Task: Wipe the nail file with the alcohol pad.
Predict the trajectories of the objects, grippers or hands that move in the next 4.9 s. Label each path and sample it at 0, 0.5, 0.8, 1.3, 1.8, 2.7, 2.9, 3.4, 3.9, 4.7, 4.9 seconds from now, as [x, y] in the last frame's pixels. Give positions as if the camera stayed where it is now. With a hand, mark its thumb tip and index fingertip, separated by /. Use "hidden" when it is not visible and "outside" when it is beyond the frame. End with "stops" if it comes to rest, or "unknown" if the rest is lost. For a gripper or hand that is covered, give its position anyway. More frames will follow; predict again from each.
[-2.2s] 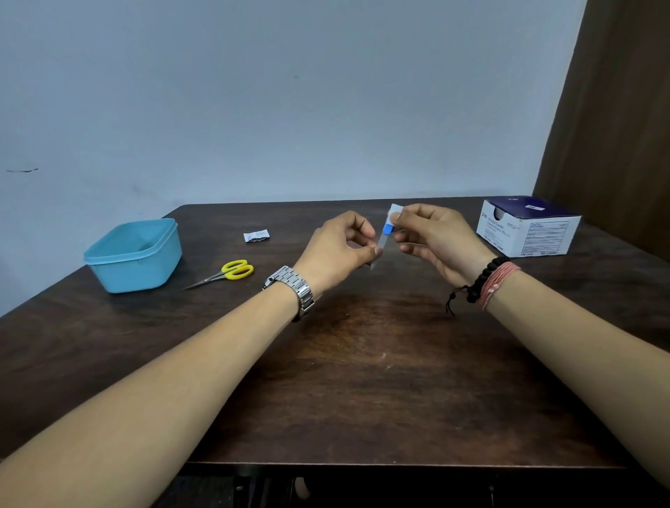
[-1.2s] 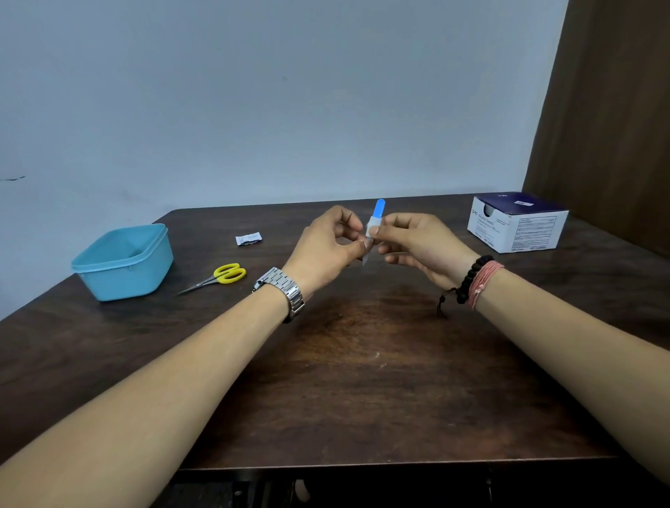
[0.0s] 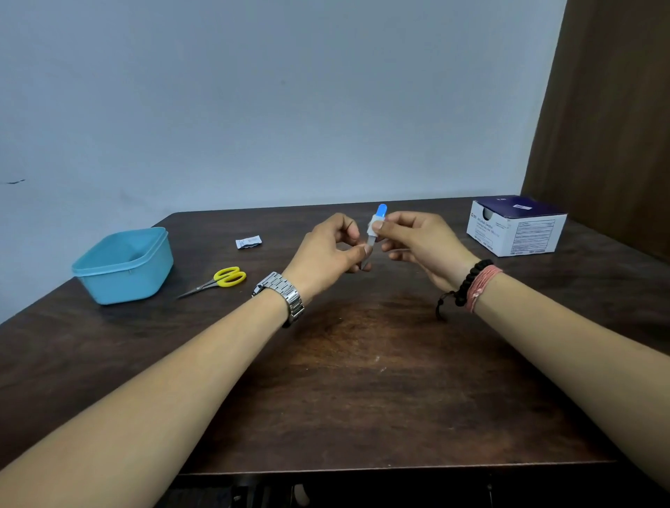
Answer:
metal nail file with blue handle: [374, 235] [376, 235] [376, 232] [380, 229] [377, 232] [376, 232] [371, 234] [374, 247] stops
white alcohol pad: [375, 225] [383, 214] [379, 216] [385, 209] [384, 212] [385, 211] [380, 217] [379, 237] stops
left hand: [367, 245]/[355, 240] [375, 249]/[354, 243] [375, 243]/[353, 240] [379, 243]/[359, 242] [374, 247]/[360, 244] [378, 246]/[367, 232] [374, 247]/[366, 236] [375, 254]/[372, 247] stops
right hand: [374, 224]/[373, 226] [381, 213]/[374, 216] [379, 216]/[366, 218] [384, 209]/[372, 212] [379, 214]/[365, 220] [386, 214]/[382, 215] [379, 220]/[381, 219] [379, 236]/[385, 236] [385, 236]/[395, 233] stops

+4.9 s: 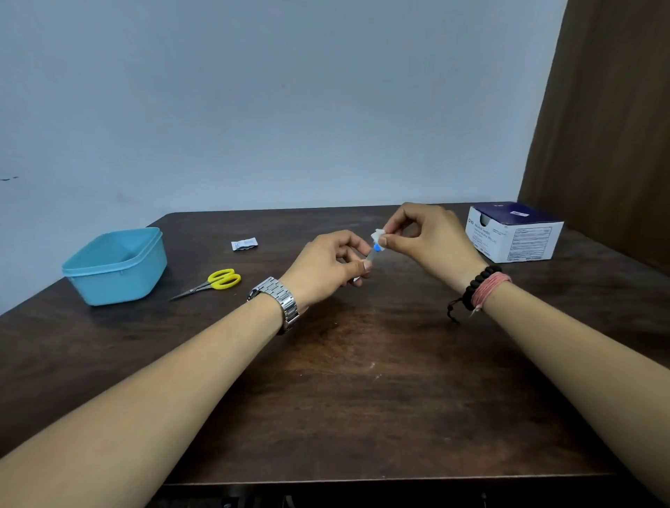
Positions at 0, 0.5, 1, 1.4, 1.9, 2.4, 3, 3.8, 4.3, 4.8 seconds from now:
metal nail file with blue handle: [373, 253] [370, 252] [374, 252] [372, 253] [366, 241] [369, 240] [368, 240] [365, 239] [368, 245] [349, 232]
white alcohol pad: [378, 238] [375, 235] [390, 226] [388, 227] [376, 228] [370, 218] [375, 214] [370, 233] [378, 231] [359, 253]
left hand: [370, 264]/[369, 256] [367, 261]/[367, 254] [371, 265]/[370, 255] [369, 265]/[368, 256] [362, 253]/[361, 250] [366, 252]/[363, 252] [365, 250]/[362, 250] [363, 250]/[360, 250] [363, 251]/[363, 251] [349, 226]/[350, 237]
right hand: [379, 239]/[388, 237] [376, 237]/[384, 237] [387, 224]/[400, 228] [385, 226]/[397, 231] [381, 231]/[382, 222] [382, 229]/[374, 215] [384, 223]/[380, 218] [375, 239]/[371, 234] [379, 236]/[387, 239] [359, 255]/[366, 258]

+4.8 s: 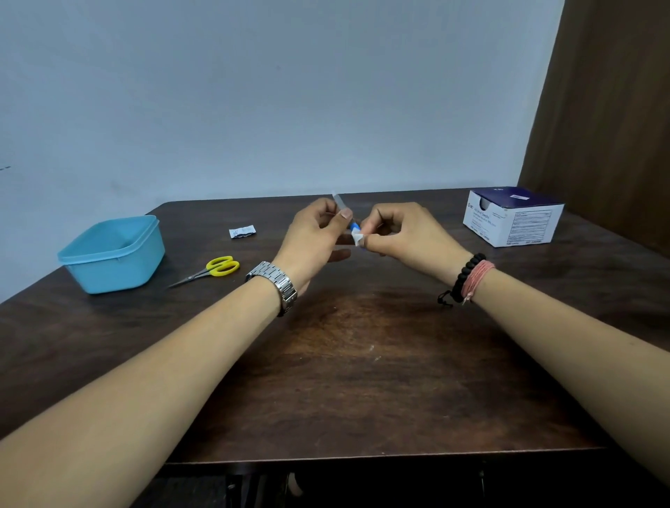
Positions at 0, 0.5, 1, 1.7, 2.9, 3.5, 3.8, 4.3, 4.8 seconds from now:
metal nail file with blue handle: [348, 216] [352, 218] [346, 217] [360, 228] [370, 226] [367, 212] [368, 214] stops
white alcohol pad: [358, 238] [360, 235] [362, 229] [365, 221] [380, 218] [398, 194] [372, 223] stops
left hand: [348, 210]/[349, 221] [353, 221]/[358, 223] [351, 221]/[352, 228] [362, 230]/[361, 215] [362, 234]/[364, 219] [355, 224]/[357, 214] [355, 227]/[349, 218] [357, 231]/[348, 223] [352, 229]/[344, 222]
right hand: [359, 239]/[365, 243] [358, 233]/[366, 234] [359, 231]/[362, 233] [364, 219]/[374, 219] [381, 216]/[390, 216] [399, 196]/[403, 194] [371, 228]/[372, 220] [375, 229]/[376, 221] [372, 229]/[370, 224]

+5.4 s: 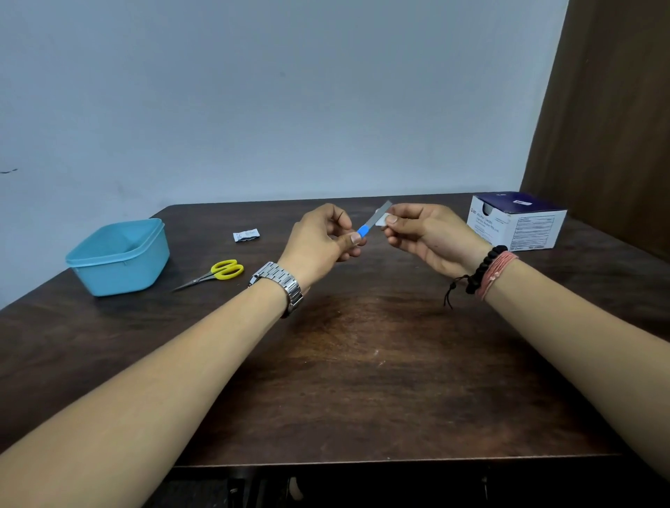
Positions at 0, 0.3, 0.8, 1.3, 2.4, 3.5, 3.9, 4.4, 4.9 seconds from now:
metal nail file with blue handle: [370, 224] [368, 224] [366, 227] [375, 233] [377, 233] [374, 227] [373, 222] [367, 219] [194, 170]
white alcohol pad: [383, 220] [392, 210] [389, 211] [380, 228] [398, 218] [401, 204] [368, 222] [388, 199] [370, 222]
left hand: [354, 234]/[346, 229] [352, 235]/[345, 229] [353, 239]/[343, 232] [368, 239]/[355, 233] [364, 242]/[347, 237] [361, 238]/[346, 235] [360, 234]/[345, 233] [349, 229]/[339, 228] [186, 185]/[185, 180]
right hand: [384, 221]/[381, 216] [395, 211]/[390, 203] [393, 207]/[389, 206] [381, 225]/[386, 224] [397, 213]/[402, 213] [402, 200]/[405, 200] [376, 230]/[377, 227] [393, 205]/[390, 199] [376, 228]/[369, 219]

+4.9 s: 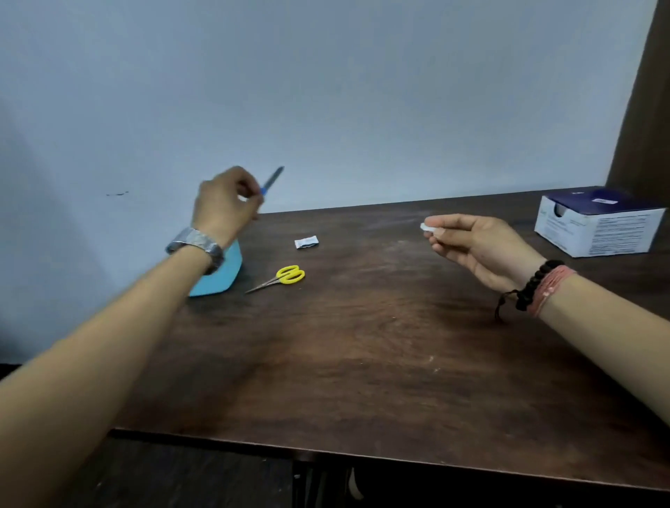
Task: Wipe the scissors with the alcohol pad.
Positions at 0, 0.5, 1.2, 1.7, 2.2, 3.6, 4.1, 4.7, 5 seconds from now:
white alcohol pad: [427, 227] [425, 232] [435, 235] [430, 239] [426, 242] [420, 252] [417, 255] [434, 245] [417, 250]
yellow-handled scissors: [278, 279] [278, 279] [278, 279] [296, 279] hidden [397, 236] [395, 237] [384, 231] [405, 246]
left hand: [259, 201]/[259, 196] [198, 254]/[208, 255] [302, 267]/[308, 259] [309, 274]/[311, 257] [322, 252]/[334, 242] [385, 227]/[391, 214] [383, 226]/[388, 215] [371, 221]/[376, 207] [394, 232]/[402, 220]
right hand: [434, 233]/[426, 224] [432, 225]/[423, 227] [433, 235]/[425, 229] [428, 240]/[421, 234] [425, 242]/[421, 237] [421, 236]/[418, 244] [417, 254]/[419, 243] [435, 244]/[438, 236] [420, 249]/[423, 241]

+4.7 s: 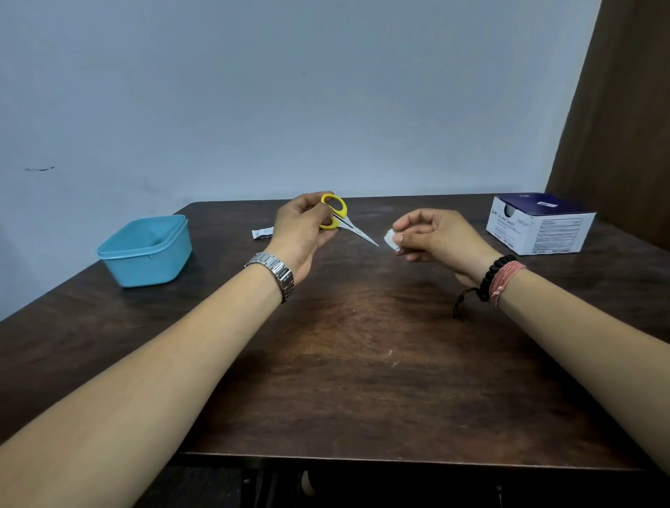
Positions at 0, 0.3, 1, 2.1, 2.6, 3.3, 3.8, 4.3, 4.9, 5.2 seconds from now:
white alcohol pad: [393, 240] [376, 244] [376, 243] [379, 239] [381, 235] [377, 236] [376, 239] [378, 238] [392, 237] [374, 242]
yellow-handled scissors: [344, 220] [367, 238] [371, 238] [375, 241] [375, 243] [373, 246] [370, 245] [370, 241] [351, 226] [356, 231]
left hand: [330, 212]/[336, 199] [353, 225]/[362, 213] [357, 226]/[365, 215] [362, 227]/[370, 217] [371, 220]/[378, 219] [364, 214]/[374, 220] [366, 213]/[376, 217] [365, 211]/[372, 218] [341, 202]/[349, 209] [344, 206]/[354, 211]
right hand: [393, 239]/[396, 231] [379, 243]/[381, 235] [377, 247]/[370, 245] [375, 238]/[368, 248] [377, 236]/[368, 247] [374, 238]/[367, 244] [373, 241]/[366, 247] [376, 240]/[371, 244] [395, 235]/[384, 245] [376, 240]/[364, 251]

